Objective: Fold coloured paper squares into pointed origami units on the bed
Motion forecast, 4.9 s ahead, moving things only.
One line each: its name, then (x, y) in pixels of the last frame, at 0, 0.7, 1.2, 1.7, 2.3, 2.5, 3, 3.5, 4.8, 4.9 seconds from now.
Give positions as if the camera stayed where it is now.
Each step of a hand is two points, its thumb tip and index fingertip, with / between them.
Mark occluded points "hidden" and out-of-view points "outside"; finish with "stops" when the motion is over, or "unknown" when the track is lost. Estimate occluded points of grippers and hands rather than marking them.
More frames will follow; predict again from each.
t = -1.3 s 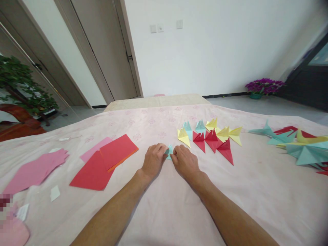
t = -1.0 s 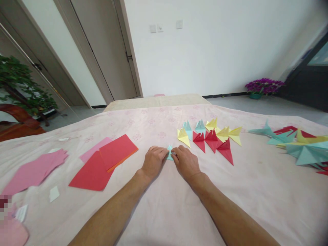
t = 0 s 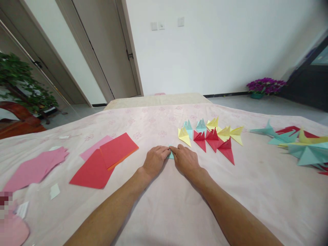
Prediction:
light blue folded paper unit: (171, 154) (172, 153) (172, 153) (172, 153) (172, 153) (171, 151) (170, 153) (170, 158) (166, 160) (166, 160)
left hand: (169, 155)/(171, 153) (169, 155)/(171, 154) (169, 154)/(171, 153) (170, 155)/(172, 154) (168, 153)/(169, 153) (168, 153)/(169, 152) (165, 153)/(163, 148) (168, 159)/(167, 153) (160, 144)/(159, 138) (161, 144)/(160, 138)
right hand: (174, 151)/(171, 150) (177, 146)/(175, 145) (172, 144)/(172, 146) (175, 141)/(174, 140) (176, 150)/(178, 153) (173, 154)/(176, 151) (182, 153)/(177, 152) (175, 158)/(175, 155) (173, 157)/(166, 157) (173, 157)/(166, 157)

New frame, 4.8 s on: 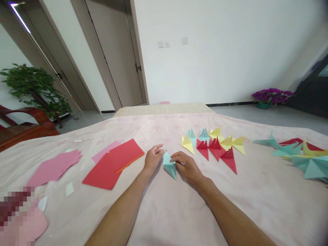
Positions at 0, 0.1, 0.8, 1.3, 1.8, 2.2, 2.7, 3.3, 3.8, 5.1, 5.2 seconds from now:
left hand: (165, 151)/(163, 145) (166, 151)/(164, 145) (162, 146)/(165, 147) (169, 156)/(169, 158) (171, 157)/(169, 160) (171, 158)/(170, 159) (171, 159)/(170, 161) (171, 159)/(170, 161) (171, 158)/(171, 159) (171, 155)/(173, 156) (172, 155)/(173, 155)
right hand: (176, 163)/(170, 163) (176, 163)/(170, 163) (176, 161)/(176, 164) (175, 161)/(176, 164) (176, 157)/(175, 159) (176, 157)/(175, 159) (177, 158)/(174, 159) (177, 159)/(174, 159) (178, 158)/(177, 155) (175, 157)/(174, 158) (175, 157)/(174, 159)

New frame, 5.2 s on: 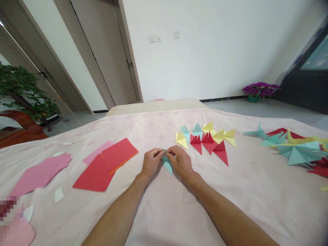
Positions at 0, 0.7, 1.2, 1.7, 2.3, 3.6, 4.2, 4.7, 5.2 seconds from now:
left hand: (165, 151)/(166, 152) (165, 149)/(165, 151) (166, 150)/(165, 151) (163, 149)/(163, 151) (166, 151)/(164, 148) (163, 154)/(164, 154) (166, 157)/(166, 151) (173, 168)/(167, 147) (165, 154)/(166, 156)
right hand: (169, 154)/(168, 155) (168, 152)/(166, 153) (169, 152)/(166, 154) (167, 154)/(166, 154) (168, 153)/(168, 157) (167, 153)/(167, 154) (172, 153)/(171, 146) (174, 159)/(171, 146) (169, 154)/(170, 153)

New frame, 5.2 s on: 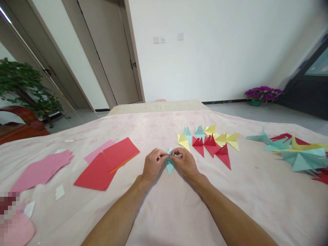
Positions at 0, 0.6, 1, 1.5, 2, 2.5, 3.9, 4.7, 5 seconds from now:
light blue folded paper unit: (170, 163) (171, 163) (171, 164) (171, 164) (171, 161) (173, 155) (169, 158) (168, 158) (169, 161)
left hand: (167, 156)/(168, 157) (169, 154)/(168, 157) (170, 152)/(169, 156) (170, 152)/(169, 155) (172, 164)/(170, 154) (168, 156)/(168, 157) (164, 153)/(164, 153) (172, 162)/(168, 149) (168, 155)/(167, 158)

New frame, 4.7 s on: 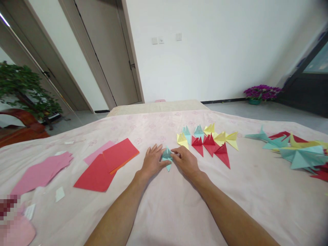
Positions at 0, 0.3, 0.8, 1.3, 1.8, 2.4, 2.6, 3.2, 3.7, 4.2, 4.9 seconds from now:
left hand: (171, 162)/(167, 149) (167, 155)/(166, 158) (167, 157)/(167, 159) (174, 161)/(168, 159) (165, 157)/(164, 157) (171, 160)/(169, 150) (172, 162)/(169, 148) (172, 162)/(162, 144) (168, 160)/(166, 155) (168, 155)/(167, 153) (167, 154)/(167, 155)

